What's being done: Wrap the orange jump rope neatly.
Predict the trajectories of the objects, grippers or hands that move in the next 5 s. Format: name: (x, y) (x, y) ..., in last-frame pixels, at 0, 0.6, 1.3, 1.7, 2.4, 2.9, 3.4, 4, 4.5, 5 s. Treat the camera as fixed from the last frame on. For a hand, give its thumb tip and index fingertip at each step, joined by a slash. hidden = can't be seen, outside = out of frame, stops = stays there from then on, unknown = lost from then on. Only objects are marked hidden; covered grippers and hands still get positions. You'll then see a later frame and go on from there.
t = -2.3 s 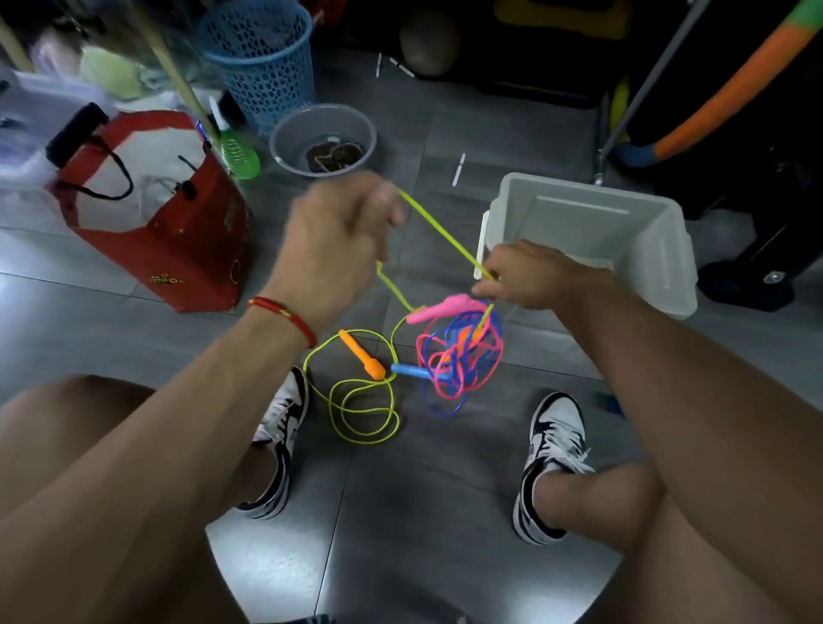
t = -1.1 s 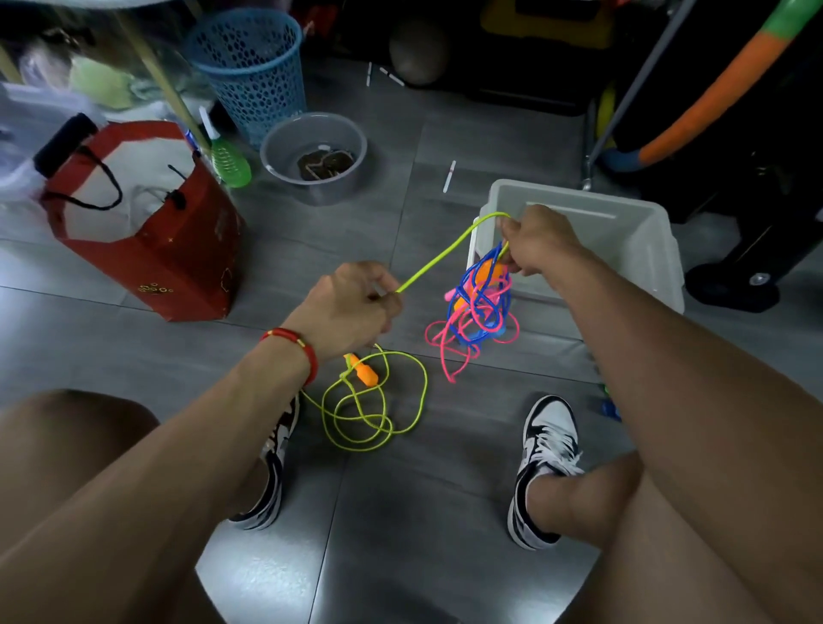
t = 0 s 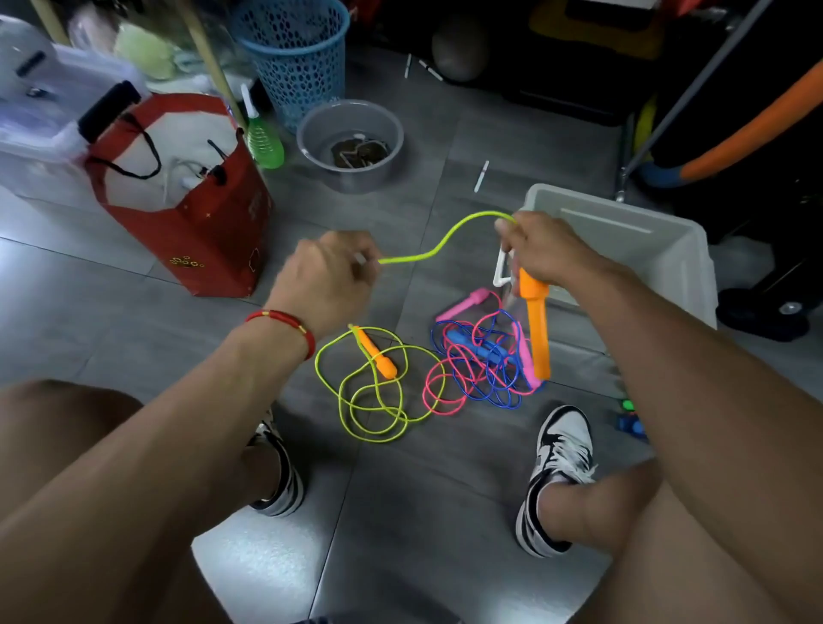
orange-handled jump rope with yellow cord: (444, 270) (397, 347) (292, 338) (300, 346) (345, 300) (391, 385) (434, 393) (447, 363) (388, 254) (397, 261)
left hand: (367, 264)/(378, 267) (383, 337)/(395, 367) (296, 348)/(298, 346) (303, 311)/(304, 316) (318, 261)/(316, 259) (410, 392)/(408, 385) (435, 424)/(440, 392) (427, 405)/(421, 410) (386, 284)/(407, 302) (396, 288)/(414, 298)
right hand: (498, 221)/(507, 252) (362, 240)/(356, 269) (411, 346)/(411, 336) (381, 387)/(401, 360) (402, 369)/(416, 354) (438, 398)/(407, 379) (452, 364)/(448, 317) (459, 307)/(465, 300) (486, 280)/(472, 328) (431, 340)/(427, 390)

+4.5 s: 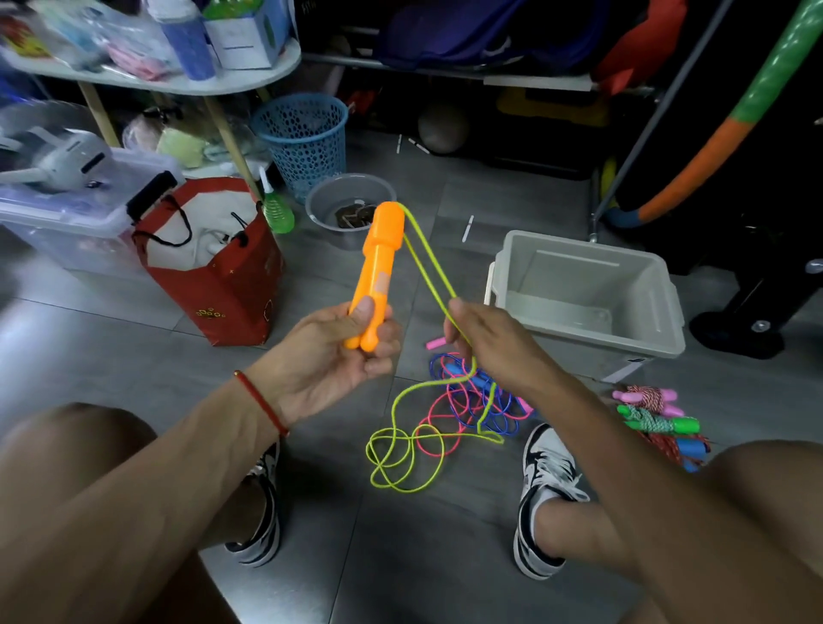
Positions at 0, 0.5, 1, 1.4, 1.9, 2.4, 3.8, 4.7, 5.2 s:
orange-handled jump rope with yellow cord: (377, 280) (383, 285) (391, 336) (446, 418) (420, 353) (375, 337) (427, 323) (463, 338) (448, 326)
left hand: (376, 301)/(392, 313) (383, 304)/(398, 312) (373, 354)/(383, 352) (412, 431)/(419, 420) (398, 378)/(401, 367) (358, 355)/(350, 341) (392, 352)/(396, 361) (410, 363)/(418, 339) (440, 358)/(430, 331)
right hand: (455, 298)/(449, 339) (414, 347)/(414, 387) (436, 367)/(448, 368) (440, 372)/(455, 364) (431, 375)/(424, 384) (414, 392)/(409, 416) (443, 375)/(424, 399) (442, 323)/(438, 357) (440, 315)/(469, 390)

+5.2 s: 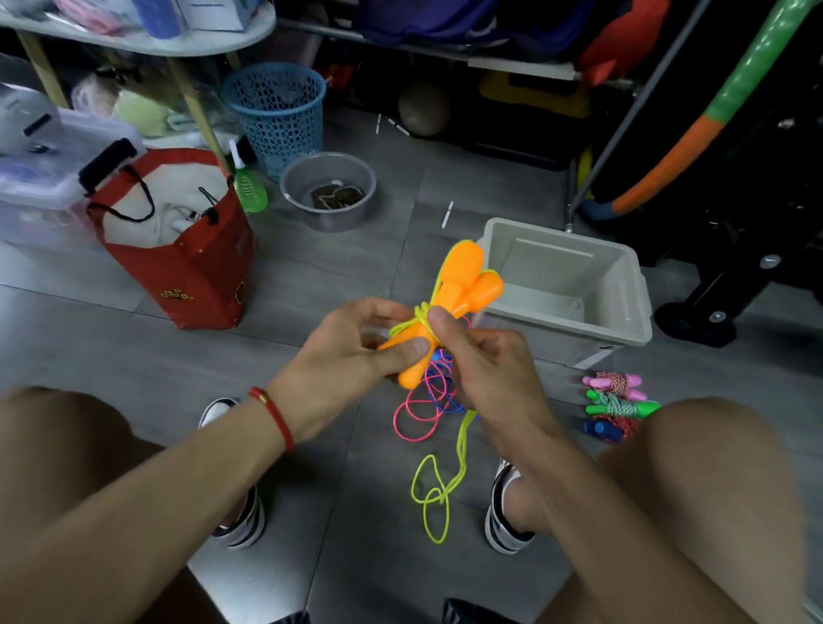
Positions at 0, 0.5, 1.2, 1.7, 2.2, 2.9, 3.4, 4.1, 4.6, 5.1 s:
orange-handled jump rope with yellow cord: (437, 313) (416, 307) (456, 303) (414, 315) (403, 316) (429, 401) (428, 340) (380, 335) (425, 410) (408, 339)
left hand: (428, 345)/(417, 317) (397, 334)/(400, 329) (439, 368)/(431, 300) (409, 332)/(416, 313) (401, 330)/(388, 304) (431, 423)/(431, 382) (420, 365)/(411, 330) (387, 353)/(382, 316) (430, 440)/(435, 390) (409, 353)/(411, 323)
right hand: (430, 301)/(457, 376) (424, 326)/(430, 367) (439, 293)/(452, 356) (415, 331)/(432, 369) (439, 362)/(427, 368) (439, 385)/(442, 378) (448, 360)/(440, 362) (423, 373)/(411, 402) (437, 372)/(444, 370) (443, 352)/(446, 375)

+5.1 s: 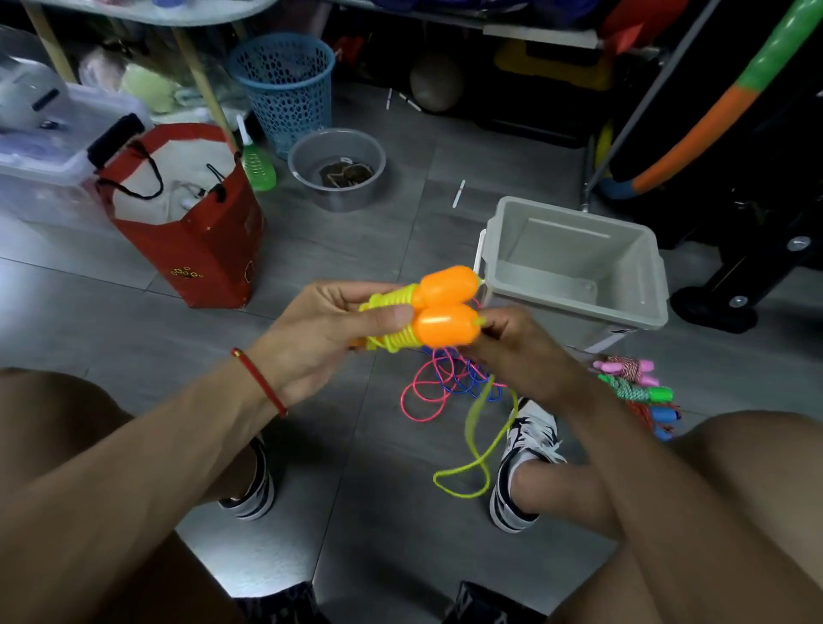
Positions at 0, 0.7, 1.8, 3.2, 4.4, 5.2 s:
orange-handled jump rope with yellow cord: (414, 316) (402, 304) (381, 282) (395, 289) (391, 332) (398, 321)
left hand: (413, 329)/(417, 300) (418, 310)/(402, 285) (394, 296)/(386, 302) (402, 291)/(392, 292) (393, 324)/(420, 326) (432, 326)/(404, 315)
right hand: (450, 331)/(453, 354) (411, 333)/(414, 349) (421, 310)/(420, 335) (420, 319)/(437, 351) (393, 347)/(407, 344) (384, 355)/(425, 360)

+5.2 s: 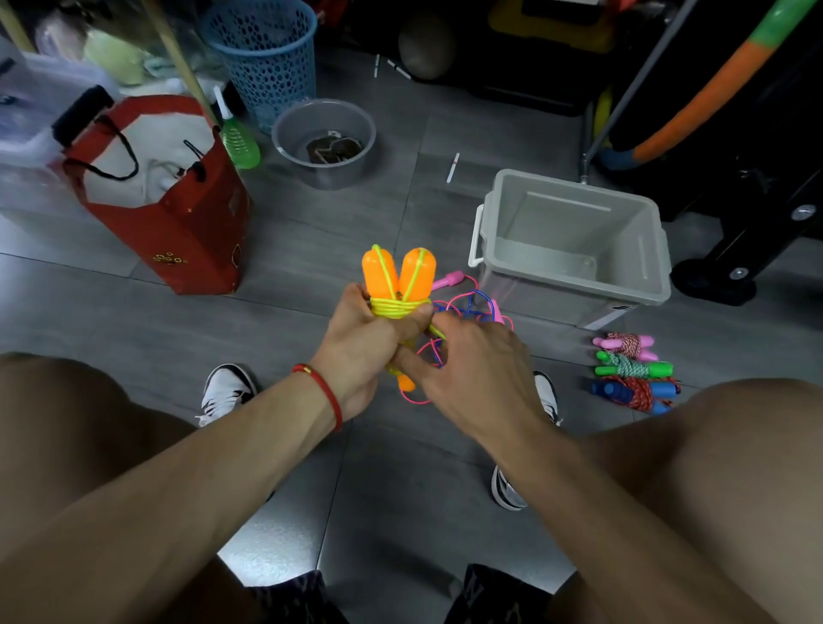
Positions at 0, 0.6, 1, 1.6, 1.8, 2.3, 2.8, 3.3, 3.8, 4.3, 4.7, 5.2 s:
orange-handled jump rope with yellow cord: (399, 306) (434, 304) (418, 291) (406, 297) (436, 289) (419, 300) (416, 294) (411, 305) (413, 298) (399, 296) (386, 293) (397, 304)
left hand: (436, 311)/(403, 299) (429, 311)/(427, 282) (431, 286)/(441, 300) (450, 301)/(434, 305) (420, 283)/(425, 289) (414, 310)/(444, 307) (425, 309)/(428, 308) (439, 333)/(432, 312) (421, 300)/(425, 302) (427, 305)/(405, 293) (413, 292)/(398, 292) (420, 294)/(406, 297)
right hand: (385, 344)/(429, 347) (445, 319)/(441, 323) (435, 300)/(439, 299) (409, 320)/(453, 352) (443, 301)/(444, 304) (442, 311)/(438, 325) (448, 306)/(452, 341) (409, 338)/(420, 319) (440, 318)/(430, 331) (425, 314)/(440, 336) (402, 336)/(420, 324) (434, 322)/(433, 316)

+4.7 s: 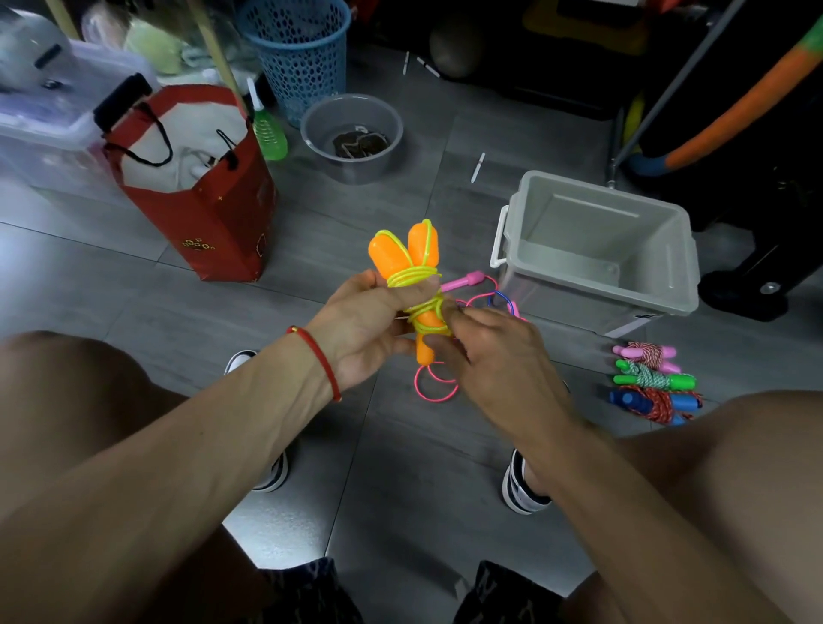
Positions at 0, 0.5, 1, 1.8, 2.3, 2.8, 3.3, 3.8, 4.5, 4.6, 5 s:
orange-handled jump rope with yellow cord: (414, 287) (424, 298) (442, 291) (451, 298) (458, 292) (449, 279) (446, 281) (454, 272) (453, 260) stops
left hand: (441, 287)/(424, 287) (449, 289)/(432, 292) (455, 316)/(432, 293) (451, 302)/(444, 302) (464, 283)/(448, 288) (444, 270)/(438, 284) (443, 276)/(456, 302) (440, 251)/(467, 278) (470, 260)/(451, 256) (463, 256)/(452, 256) (449, 253)/(463, 264)
right hand: (428, 330)/(445, 319) (461, 317)/(460, 312) (470, 307)/(467, 308) (471, 312)/(475, 284) (482, 295)/(499, 295) (486, 291)/(479, 283) (482, 291)/(478, 289) (493, 288)/(482, 279) (468, 301)/(491, 290) (466, 305)/(483, 292) (477, 314)/(477, 303)

